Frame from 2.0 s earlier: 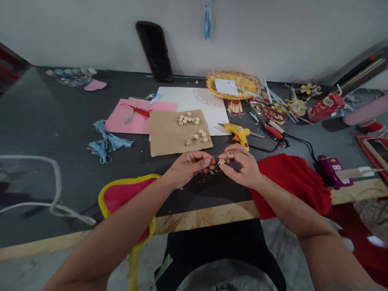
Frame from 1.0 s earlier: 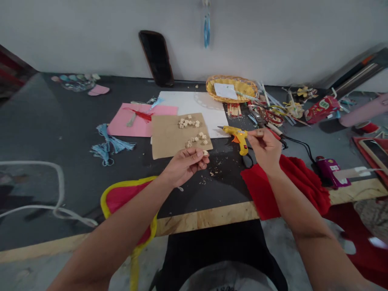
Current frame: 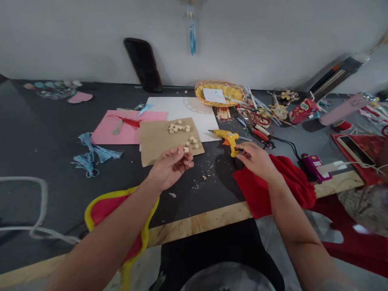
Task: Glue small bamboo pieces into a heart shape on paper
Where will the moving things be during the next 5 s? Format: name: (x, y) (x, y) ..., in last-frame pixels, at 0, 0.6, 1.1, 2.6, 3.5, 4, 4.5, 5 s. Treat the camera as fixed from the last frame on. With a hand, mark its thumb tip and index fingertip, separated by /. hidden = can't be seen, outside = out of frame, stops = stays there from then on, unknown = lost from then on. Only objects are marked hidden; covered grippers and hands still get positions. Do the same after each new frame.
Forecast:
small pale bamboo piece: (186, 150) (191, 153) (184, 171) (177, 144) (188, 117) (190, 119) (193, 120) (190, 116)
left hand: (185, 152)/(185, 154) (191, 155)/(190, 158) (183, 174)/(186, 173) (174, 148)/(180, 143) (181, 114)/(191, 115) (185, 117)/(191, 119) (189, 115)/(192, 127) (185, 108)/(193, 123)
right hand: (238, 155)/(235, 149) (236, 155)/(233, 155) (250, 163)/(244, 162) (215, 155)/(210, 121) (192, 122)/(183, 109) (191, 123)/(180, 110) (194, 125)/(182, 113) (189, 127)/(181, 107)

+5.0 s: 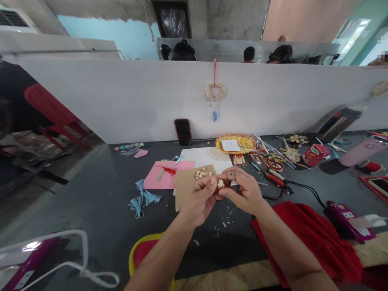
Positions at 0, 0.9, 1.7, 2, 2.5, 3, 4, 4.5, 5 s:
small pale bamboo piece: (220, 184) (220, 179) (219, 185) (221, 187) (221, 190) (224, 193) (221, 188) (222, 192) (224, 188)
left hand: (218, 181)/(221, 186) (220, 183)/(220, 184) (218, 186)/(219, 188) (219, 187)/(219, 190) (220, 191)/(218, 189) (222, 193)/(220, 197) (220, 188)/(222, 185) (222, 192)/(219, 191) (223, 190)/(222, 189)
right hand: (219, 191)/(215, 178) (223, 185)/(222, 180) (229, 185)/(228, 184) (223, 192)/(219, 184) (224, 196)/(219, 186) (228, 198)/(222, 190) (223, 197)/(218, 184) (223, 194)/(220, 191) (230, 190)/(223, 184)

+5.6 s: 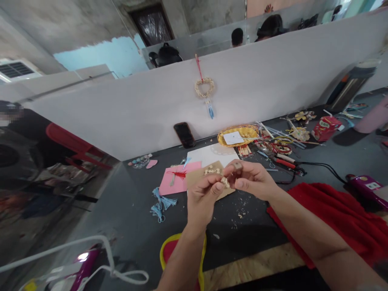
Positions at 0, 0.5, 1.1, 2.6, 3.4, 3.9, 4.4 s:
left hand: (223, 183)/(225, 181) (219, 179)/(224, 174) (223, 181)/(226, 179) (226, 182)/(222, 174) (222, 181)/(217, 170) (222, 182)/(224, 179) (225, 187)/(222, 185)
right hand: (235, 185)/(224, 175) (229, 179)/(225, 176) (228, 182)/(224, 180) (233, 170)/(231, 171) (228, 180)/(223, 180) (225, 187)/(221, 180) (225, 185)/(221, 183)

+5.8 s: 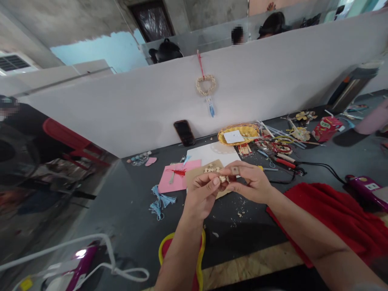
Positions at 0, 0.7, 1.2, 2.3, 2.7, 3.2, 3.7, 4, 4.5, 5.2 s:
small pale bamboo piece: (222, 179) (226, 180) (221, 181) (224, 179) (223, 178) (227, 178) (215, 170) (219, 169) (185, 177) (182, 182)
left hand: (220, 180)/(220, 181) (225, 182)/(226, 181) (221, 181)/(220, 183) (219, 178)/(224, 182) (221, 179)/(224, 180) (227, 180)/(229, 177) (214, 168)/(216, 171) (217, 168)/(219, 170) (180, 178)/(188, 177) (178, 183)/(185, 182)
right hand: (227, 189)/(220, 174) (232, 175)/(230, 178) (230, 181)/(227, 178) (228, 181)/(218, 179) (228, 182)/(225, 179) (233, 176)/(230, 178) (252, 154)/(256, 171) (247, 159)/(249, 172) (240, 192)/(232, 190) (248, 207)/(246, 205)

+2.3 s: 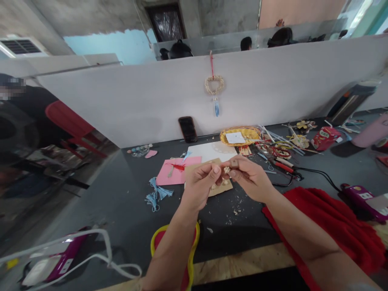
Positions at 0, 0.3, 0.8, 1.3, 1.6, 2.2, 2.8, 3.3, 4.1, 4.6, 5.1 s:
small pale bamboo piece: (226, 170) (225, 170) (229, 170) (217, 162) (221, 162) (190, 162) (188, 166) (148, 177) (167, 166) (201, 164) (224, 183)
left hand: (222, 168)/(225, 173) (224, 169)/(225, 172) (229, 170)/(230, 169) (217, 160)/(218, 163) (220, 160)/(220, 164) (186, 162)/(192, 163) (184, 166)/(190, 166) (142, 177)/(156, 174) (162, 170)/(173, 166) (200, 163)/(203, 164) (225, 181)/(226, 185)
right hand: (230, 172)/(221, 170) (230, 173)/(227, 171) (235, 168)/(232, 170) (254, 150)/(256, 167) (249, 154)/(250, 167) (238, 189)/(231, 187) (245, 206)/(242, 204) (230, 205)/(232, 209) (212, 210)/(214, 210) (298, 209)/(304, 223) unknown

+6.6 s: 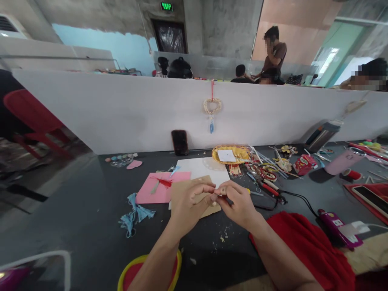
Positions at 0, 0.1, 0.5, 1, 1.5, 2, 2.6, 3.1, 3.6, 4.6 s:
small pale bamboo piece: (218, 192) (217, 191) (233, 180) (241, 175) (219, 184) (249, 198) (253, 203) (247, 185) (211, 188) (211, 188)
yellow hot glue gun: (240, 194) (240, 194) (240, 194) (240, 194) (240, 194) (240, 194) (242, 189) (259, 182) stops
left hand: (217, 193)/(217, 194) (217, 193)/(217, 197) (191, 179)/(189, 174) (192, 188)/(193, 181) (191, 184)/(196, 178) (193, 181)/(194, 178) (193, 183)/(195, 180) (189, 189)/(194, 182) (187, 197)/(189, 186) (189, 197)/(192, 191)
right hand: (216, 196)/(216, 197) (216, 196)/(215, 197) (232, 184)/(230, 181) (238, 178)/(238, 172) (220, 186)/(216, 185) (247, 199)/(246, 198) (254, 204)/(252, 202) (247, 187)/(246, 185) (213, 190)/(211, 190) (210, 191)/(213, 191)

